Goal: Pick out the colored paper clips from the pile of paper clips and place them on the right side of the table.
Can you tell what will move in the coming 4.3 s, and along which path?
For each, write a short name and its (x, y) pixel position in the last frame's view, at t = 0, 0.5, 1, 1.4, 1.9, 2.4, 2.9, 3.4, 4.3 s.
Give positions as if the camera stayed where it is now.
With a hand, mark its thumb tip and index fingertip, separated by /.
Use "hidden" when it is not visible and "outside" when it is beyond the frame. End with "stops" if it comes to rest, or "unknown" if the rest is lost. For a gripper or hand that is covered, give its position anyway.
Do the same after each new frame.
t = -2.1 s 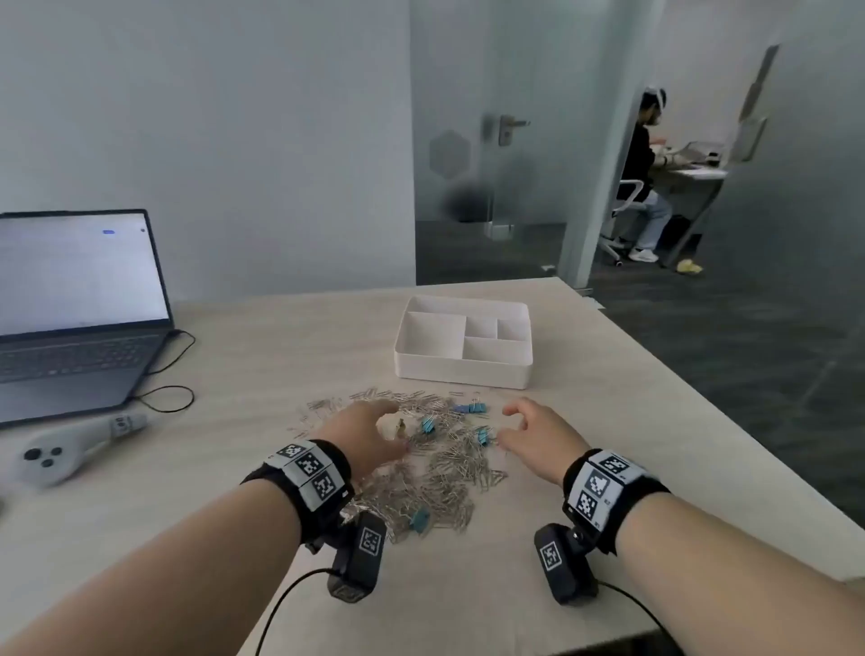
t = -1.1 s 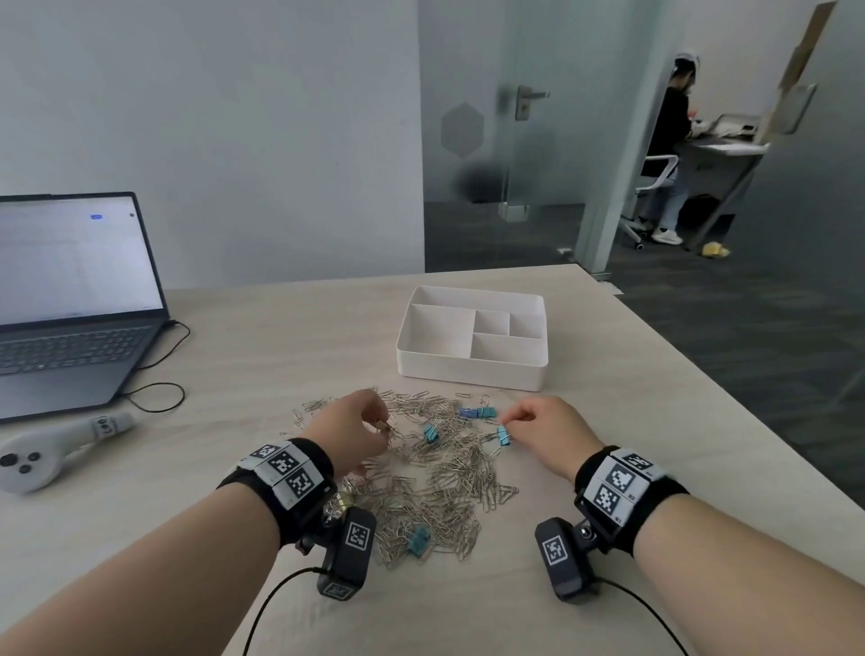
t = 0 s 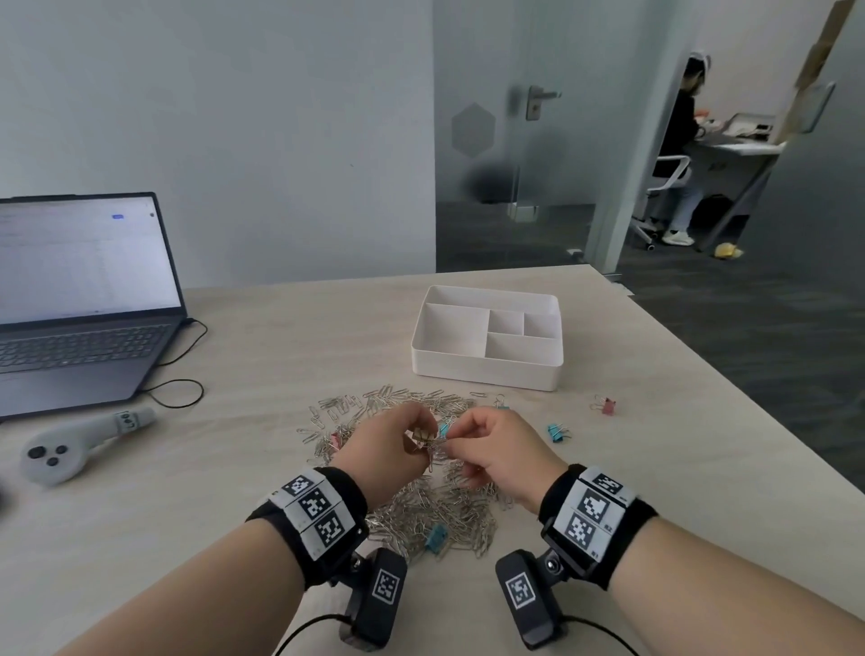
teal binder clip: (443, 430) (443, 430) (443, 430) (443, 430) (443, 430) (443, 430) (450, 448) (440, 442) (453, 440)
blue and teal binder clip bunch: (492, 412) (492, 412) (492, 412) (492, 412) (492, 412) (492, 412) (476, 410) (484, 416) (555, 426)
left hand: (425, 455)/(437, 435) (421, 449)/(431, 435) (443, 431)/(448, 428) (442, 422)/(441, 424) (460, 429)/(464, 433) (432, 423)/(440, 405) (447, 435)/(450, 429) (439, 432)/(437, 433) (446, 423)/(448, 423)
right hand: (445, 447)/(450, 443) (469, 446)/(468, 448) (486, 425)/(486, 424) (575, 415)/(574, 419) (469, 436)/(467, 427) (560, 409)/(559, 412) (483, 414)/(478, 411) (490, 417)/(468, 413) (565, 418)/(559, 417)

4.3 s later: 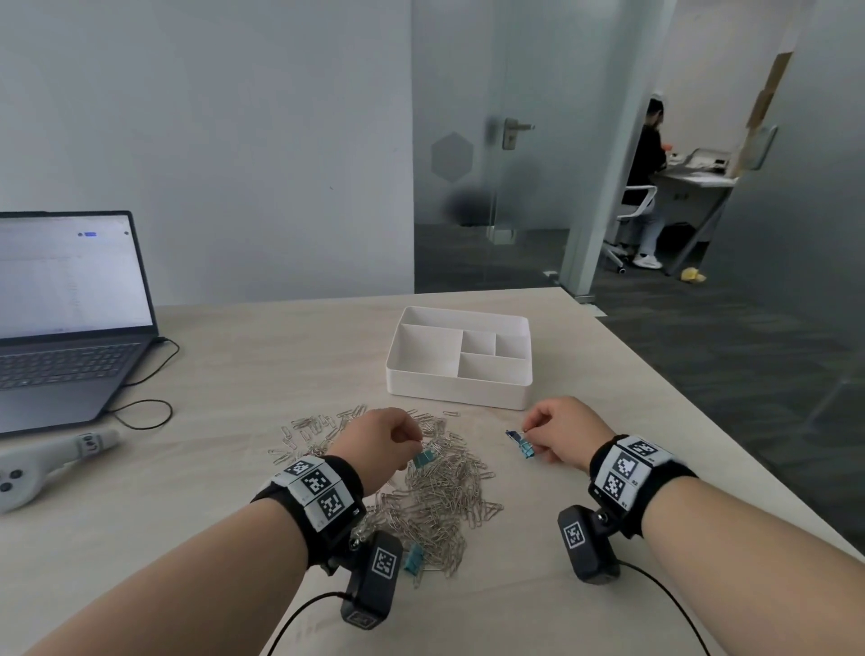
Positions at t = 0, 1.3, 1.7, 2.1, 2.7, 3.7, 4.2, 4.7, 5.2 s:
yellow binder clip: hidden hidden hidden hidden (330, 462) (357, 430) (503, 430) hidden hidden
left hand: (417, 442)/(419, 441) (410, 550)/(420, 539) (416, 474)/(412, 465) (355, 436)/(361, 439) (312, 467)/(317, 435) (296, 451)/(300, 448) (370, 441)/(370, 441) (422, 433)/(422, 433) (418, 443)/(419, 438)
right hand: (533, 436)/(527, 434) (504, 440)/(512, 435) (419, 491)/(419, 471) (515, 464)/(507, 455) (398, 454)/(397, 449) (367, 422)/(362, 429) (504, 420)/(506, 428) (449, 426)/(448, 415) (431, 456)/(439, 441)

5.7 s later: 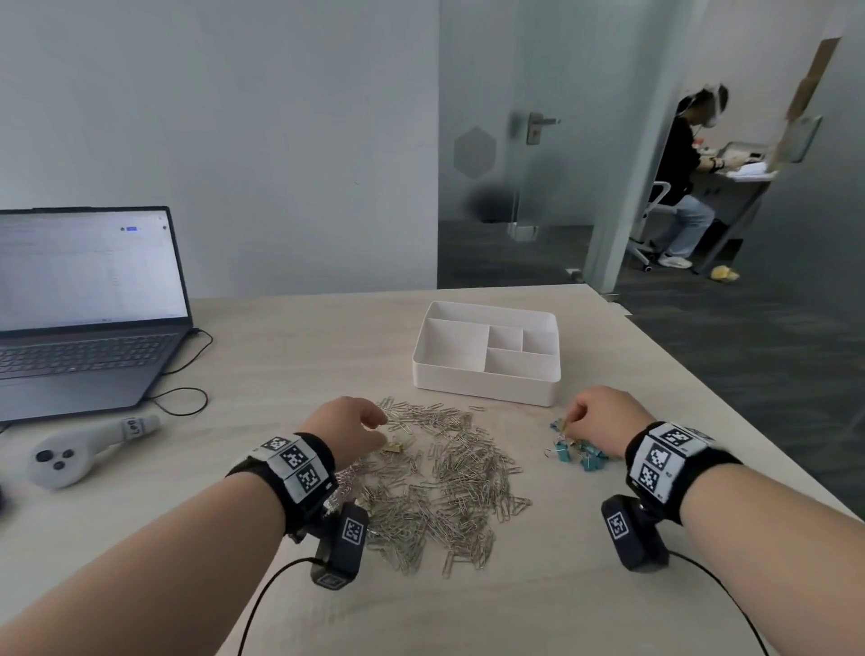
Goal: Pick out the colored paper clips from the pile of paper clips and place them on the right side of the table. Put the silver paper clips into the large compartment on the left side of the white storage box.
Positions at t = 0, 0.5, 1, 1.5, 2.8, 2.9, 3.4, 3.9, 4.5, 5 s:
yellow binder clip: (362, 508) (362, 508) (362, 508) (536, 438) hidden hidden hidden hidden hidden hidden
handful of silver paper clips: hidden hidden hidden hidden hidden hidden hidden (429, 466) (442, 354) (454, 349)
left hand: (382, 434)/(385, 419) (400, 428)/(398, 433) (397, 459)/(388, 464) (377, 509)/(367, 495) (392, 515)/(352, 441) (393, 529)/(358, 443) (404, 494)/(404, 468) (397, 470)/(401, 471) (426, 348)/(423, 352) (449, 332)/(454, 335)
right hand: (570, 428)/(571, 428) (477, 442)/(476, 432) (482, 443)/(483, 437) (549, 444)/(547, 436) (495, 484)/(504, 434) (475, 518)/(478, 436) (448, 501)/(445, 468) (450, 475)/(442, 467) (456, 358)/(459, 351) (454, 342)/(457, 336)

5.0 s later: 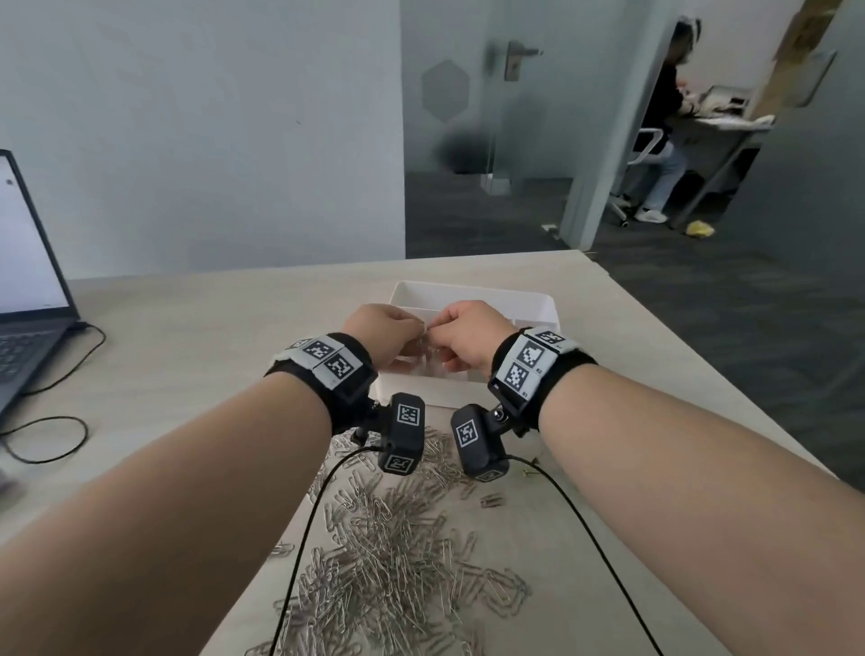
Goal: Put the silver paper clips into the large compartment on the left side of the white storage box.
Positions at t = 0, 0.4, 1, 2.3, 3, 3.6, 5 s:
pile of silver paper clips: (392, 555) (392, 555) (392, 555) (389, 582) (395, 600) stops
handful of silver paper clips: hidden hidden hidden hidden (393, 530) (400, 477) (433, 362)
left hand: (420, 329)/(426, 332) (392, 336)/(405, 339) (281, 482)/(270, 464) (364, 618)/(373, 483) (367, 540)/(379, 519) (361, 497)/(366, 497) (425, 329)/(423, 319)
right hand: (427, 341)/(431, 334) (450, 323)/(438, 327) (440, 476)/(434, 456) (399, 622)/(379, 486) (415, 542)/(404, 521) (419, 484)/(412, 472) (466, 356)/(448, 350)

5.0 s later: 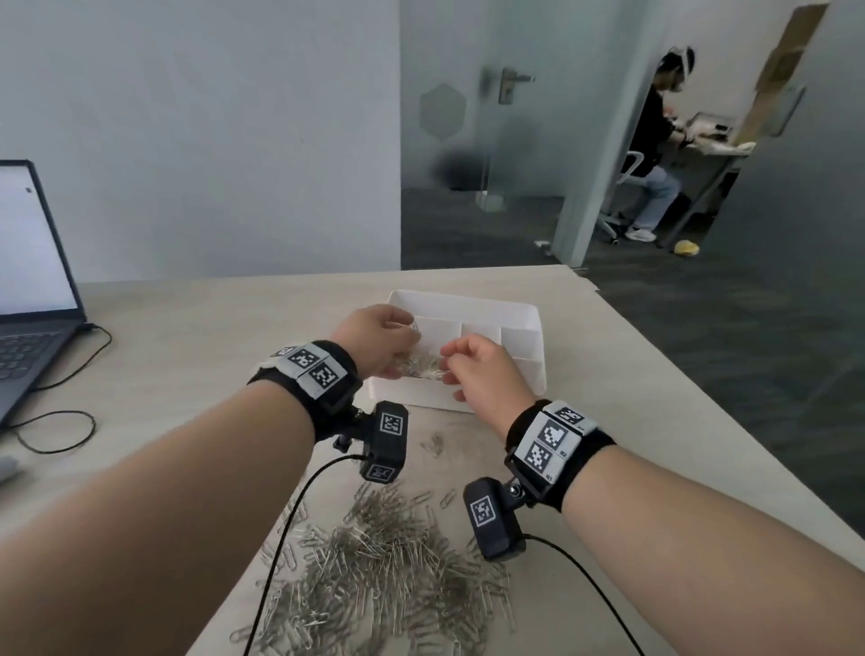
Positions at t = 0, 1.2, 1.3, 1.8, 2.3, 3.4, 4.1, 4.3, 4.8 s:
white storage box: (462, 348) (462, 348) (462, 348) (446, 355) (375, 380) (372, 388) stops
pile of silver paper clips: (383, 575) (383, 575) (383, 575) (422, 584) (421, 591) (386, 599) (382, 603) (386, 605) (382, 590)
left hand: (418, 334)/(415, 325) (367, 446)/(357, 417) (385, 452)/(363, 432) (420, 588)/(414, 476) (432, 600)/(426, 478) (292, 536)/(290, 493) (371, 561)/(352, 494) (370, 575)/(359, 498) (376, 577)/(358, 508)
right hand: (455, 359)/(439, 353) (462, 390)/(451, 370) (473, 386)/(463, 363) (440, 403)/(441, 408) (384, 429)/(386, 438) (477, 501)/(469, 504) (387, 537)/(379, 519) (389, 532)/(371, 529) (376, 571)/(385, 511)

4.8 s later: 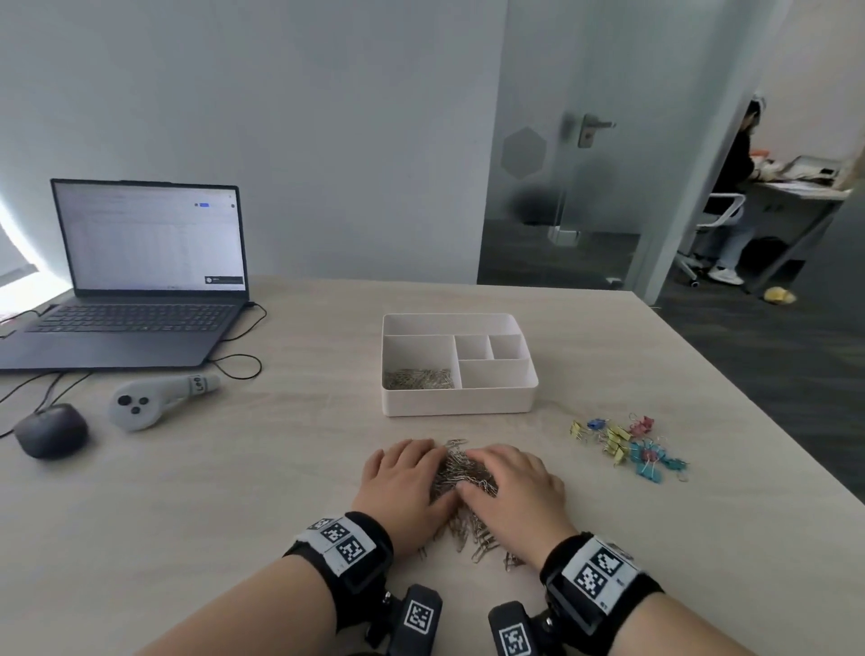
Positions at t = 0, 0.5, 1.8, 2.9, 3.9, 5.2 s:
handful of silver paper clips: hidden hidden hidden (455, 446) (421, 376) (418, 379)
left hand: (458, 484)/(445, 440) (449, 462)/(444, 457) (454, 506)/(442, 446) (433, 436)/(441, 442) (410, 351)/(425, 347) (379, 448)/(382, 424)
right hand: (460, 476)/(466, 444) (452, 457)/(453, 459) (455, 520)/(466, 445) (471, 449)/(464, 441) (434, 350)/(425, 350) (496, 451)/(495, 464)

